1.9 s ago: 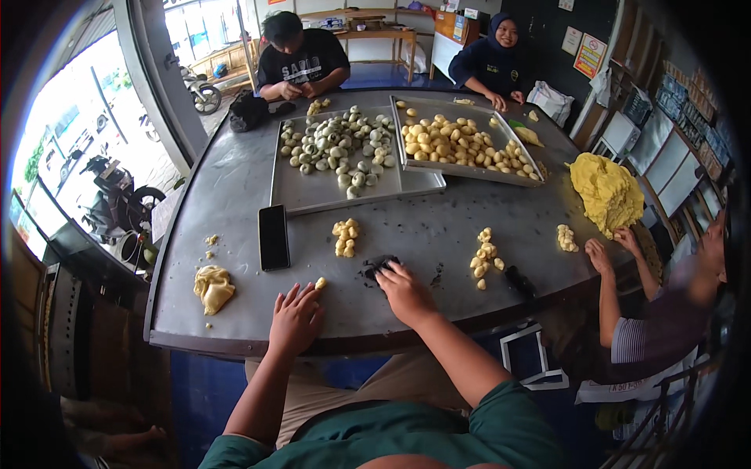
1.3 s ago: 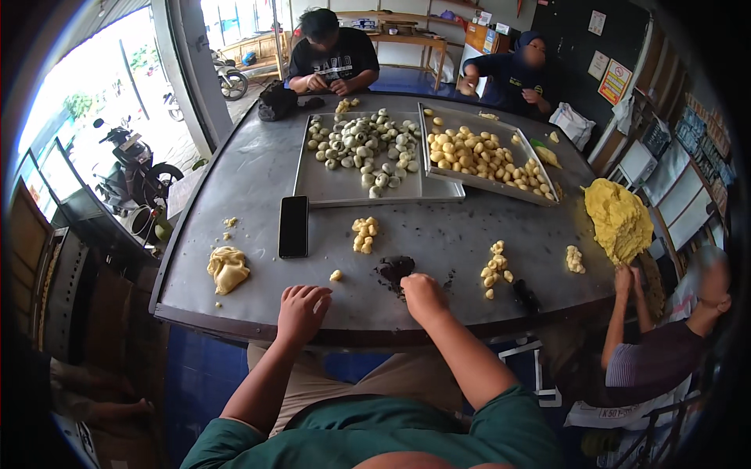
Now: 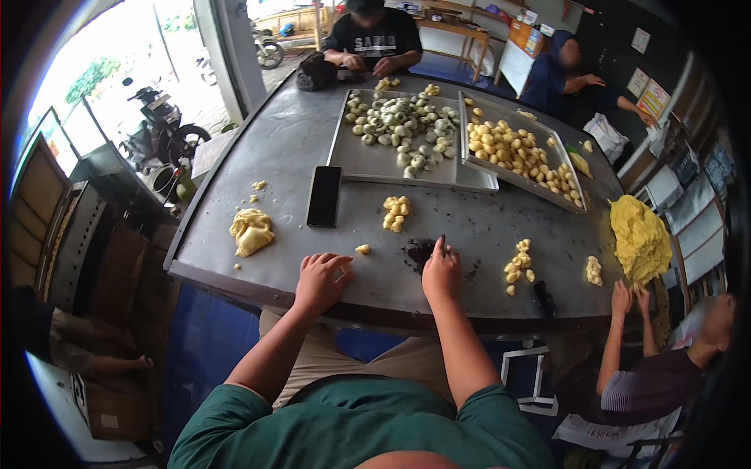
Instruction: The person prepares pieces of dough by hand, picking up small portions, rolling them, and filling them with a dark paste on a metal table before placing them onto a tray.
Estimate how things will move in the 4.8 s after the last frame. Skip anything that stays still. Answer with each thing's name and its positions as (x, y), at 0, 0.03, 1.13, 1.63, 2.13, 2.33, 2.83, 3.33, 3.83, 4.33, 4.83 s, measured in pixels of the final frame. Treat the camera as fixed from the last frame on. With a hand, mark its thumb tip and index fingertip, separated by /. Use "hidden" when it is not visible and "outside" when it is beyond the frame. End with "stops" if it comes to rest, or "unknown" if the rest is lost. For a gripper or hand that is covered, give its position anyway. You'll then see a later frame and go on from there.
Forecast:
left hand: (350, 273)/(347, 259) (350, 273)/(347, 259) (356, 275)/(355, 265) (358, 276)/(355, 264) (355, 276)/(353, 264) (351, 279)/(346, 267) (343, 266)/(340, 259) (352, 241)/(346, 243) (361, 242)/(352, 245) (338, 202)/(321, 181) (337, 198)/(312, 178)
right hand: (433, 257)/(435, 242) (432, 259)/(434, 244) (456, 279)/(457, 268) (434, 285)/(435, 274) (440, 266)/(440, 252) (433, 285)/(433, 268) (441, 266)/(453, 247) (458, 259)/(465, 254) (460, 255)/(462, 253) (462, 258)/(468, 259) (457, 257)/(463, 260)

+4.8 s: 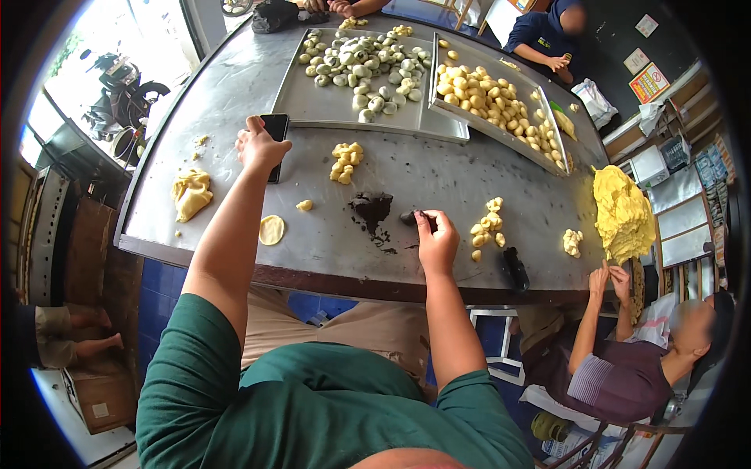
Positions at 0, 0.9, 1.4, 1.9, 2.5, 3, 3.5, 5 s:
flattened yellow dough wrapper: (271, 230) (271, 230) (272, 228) (272, 227) (324, 242) (310, 270) (302, 275) (303, 257)
small ball of dark paste: (411, 218) (418, 214) (420, 217) (415, 217) (339, 243) (320, 275) (313, 278) hidden
left hand: (284, 145)/(257, 125) (314, 170)/(289, 137) (319, 213)/(317, 205) (270, 222)/(263, 215) (322, 254)/(326, 226) (321, 286)/(319, 265) (318, 287)/(313, 264) (319, 249)/(307, 205)
right hand: (418, 212)/(425, 216) (427, 209)/(433, 206) (412, 215)/(426, 202) (410, 220)/(418, 204) (340, 256)/(344, 239) (323, 289)/(315, 273) (319, 287)/(313, 268) (326, 248)/(308, 248)

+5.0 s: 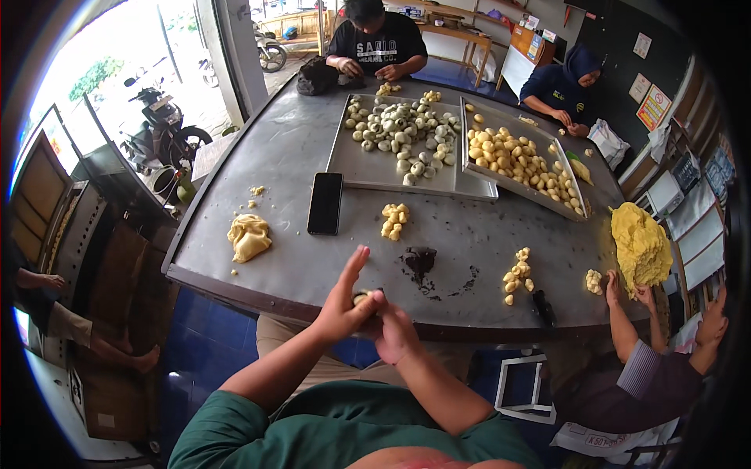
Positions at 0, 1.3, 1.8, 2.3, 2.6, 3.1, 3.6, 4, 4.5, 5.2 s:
small yellow dough piece: (357, 257) (357, 257) (357, 257) (353, 266) (351, 271) (350, 272) (349, 274) hidden hidden hidden
left hand: (375, 294)/(365, 256) (357, 265)/(356, 251) (356, 252)/(358, 232) (351, 279)/(350, 264) (349, 277)/(348, 263) (355, 279)/(352, 267) (354, 279)/(353, 260) stops
right hand: (378, 295)/(361, 295) (435, 266)/(446, 255) (433, 263)/(437, 256) (411, 262)/(417, 246) (426, 281)/(427, 265) (426, 282)/(424, 272) (412, 275)/(410, 262) (428, 283)/(426, 272) (418, 274)/(421, 260) (418, 282)/(423, 275)

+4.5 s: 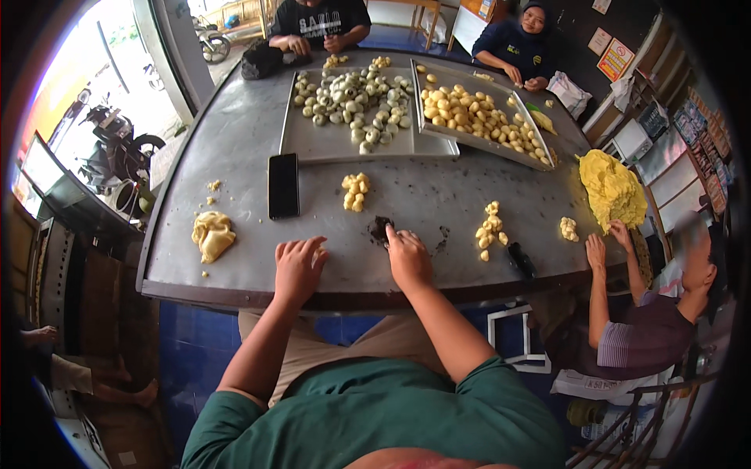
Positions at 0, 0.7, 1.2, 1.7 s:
right hand: (391, 242)/(391, 227) (392, 250)/(396, 242) (398, 242)/(393, 231) (414, 247)/(414, 233)

